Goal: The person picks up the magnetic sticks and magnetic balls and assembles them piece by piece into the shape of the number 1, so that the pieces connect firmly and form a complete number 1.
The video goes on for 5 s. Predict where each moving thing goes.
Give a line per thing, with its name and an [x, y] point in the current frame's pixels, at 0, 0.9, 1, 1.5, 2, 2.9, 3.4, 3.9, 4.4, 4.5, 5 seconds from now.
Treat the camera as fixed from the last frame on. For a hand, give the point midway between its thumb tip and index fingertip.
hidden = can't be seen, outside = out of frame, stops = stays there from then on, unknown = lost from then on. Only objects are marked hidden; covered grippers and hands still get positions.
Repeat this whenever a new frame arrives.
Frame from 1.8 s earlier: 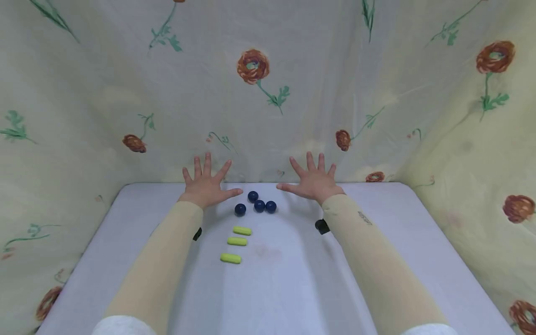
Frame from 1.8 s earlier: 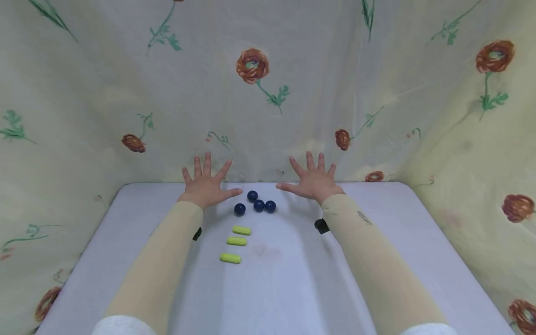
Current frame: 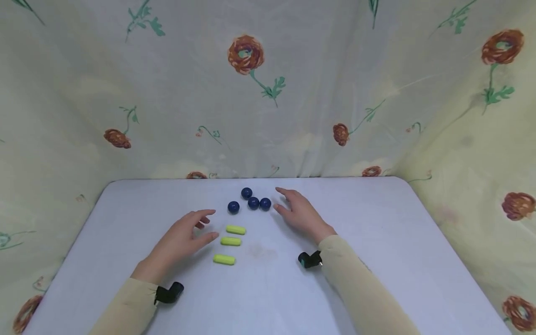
dark blue magnetic ball: [265, 204] [265, 204] [265, 204] [269, 204] [278, 211] [284, 222] stops
yellow-green magnetic stick: [224, 260] [224, 260] [224, 260] [224, 260] [224, 260] [224, 258] [225, 258] [252, 252] [266, 247] [270, 246] [275, 237]
left hand: [227, 221] [230, 254] [230, 253] [230, 253] [230, 253] [230, 254] [232, 254] [257, 249] [271, 244] [274, 243] [279, 237]
right hand: [281, 195] [272, 199] [271, 199] [273, 201] [283, 208] [289, 219] stops

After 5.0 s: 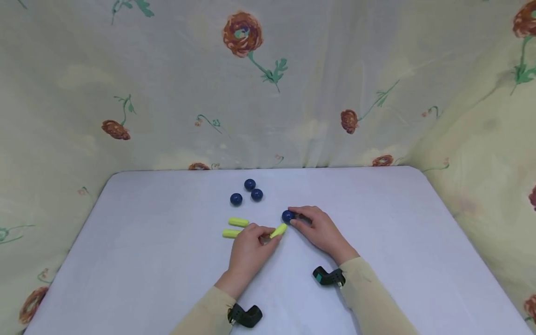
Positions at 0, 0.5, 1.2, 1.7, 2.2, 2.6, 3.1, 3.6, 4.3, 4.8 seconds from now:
left hand: [283, 231] [285, 227] [283, 232] [284, 234] [285, 235] [284, 235] [276, 231] [244, 204] [240, 195] [244, 196]

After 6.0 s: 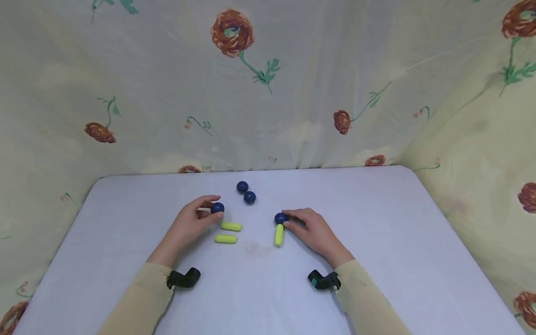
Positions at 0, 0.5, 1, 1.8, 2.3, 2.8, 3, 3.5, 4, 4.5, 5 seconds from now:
dark blue magnetic ball: [218, 208] [215, 216] [227, 227] [254, 248] [259, 253] [260, 254] [262, 256] [266, 259] [268, 257] [272, 254] [274, 251]
left hand: [230, 204] [229, 211] [239, 222] [264, 240] [267, 248] [269, 247] [270, 249] [274, 253] [275, 251] [278, 248] [280, 245]

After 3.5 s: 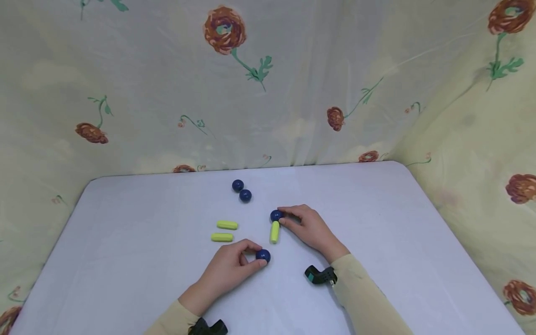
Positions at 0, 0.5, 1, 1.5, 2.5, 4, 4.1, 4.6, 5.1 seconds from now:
dark blue magnetic ball: [263, 256] [264, 255] [268, 251] [270, 248] [272, 248] [269, 245] stops
left hand: [271, 251] [272, 248] [274, 245] [276, 242] [277, 243] [273, 239] [273, 239] [272, 238] [246, 238]

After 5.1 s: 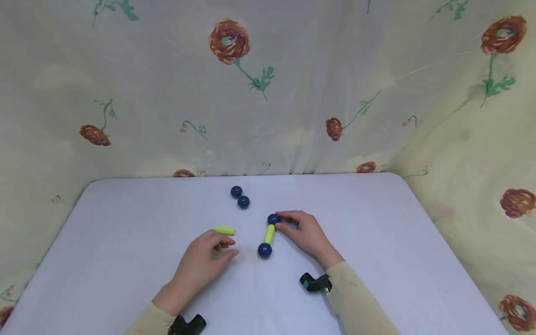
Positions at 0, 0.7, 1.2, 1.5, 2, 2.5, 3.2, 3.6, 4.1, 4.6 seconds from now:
yellow-green magnetic stick: [219, 243] [220, 243] [220, 245] [219, 246] [218, 247] [219, 247] [235, 255] [241, 260] [244, 260] [246, 259]
left hand: [244, 243] [228, 238] [229, 240] [230, 240] [229, 241] [231, 243] [245, 251] [252, 255] stops

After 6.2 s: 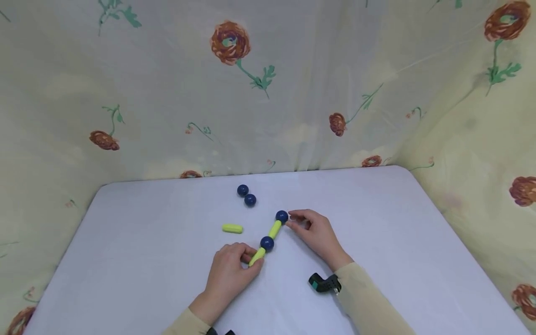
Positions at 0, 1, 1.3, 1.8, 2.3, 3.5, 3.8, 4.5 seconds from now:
left hand: [265, 252] [266, 251] [266, 252] [266, 251] [266, 252] [243, 191] [245, 186] [250, 187]
right hand: [292, 217] [274, 239] stops

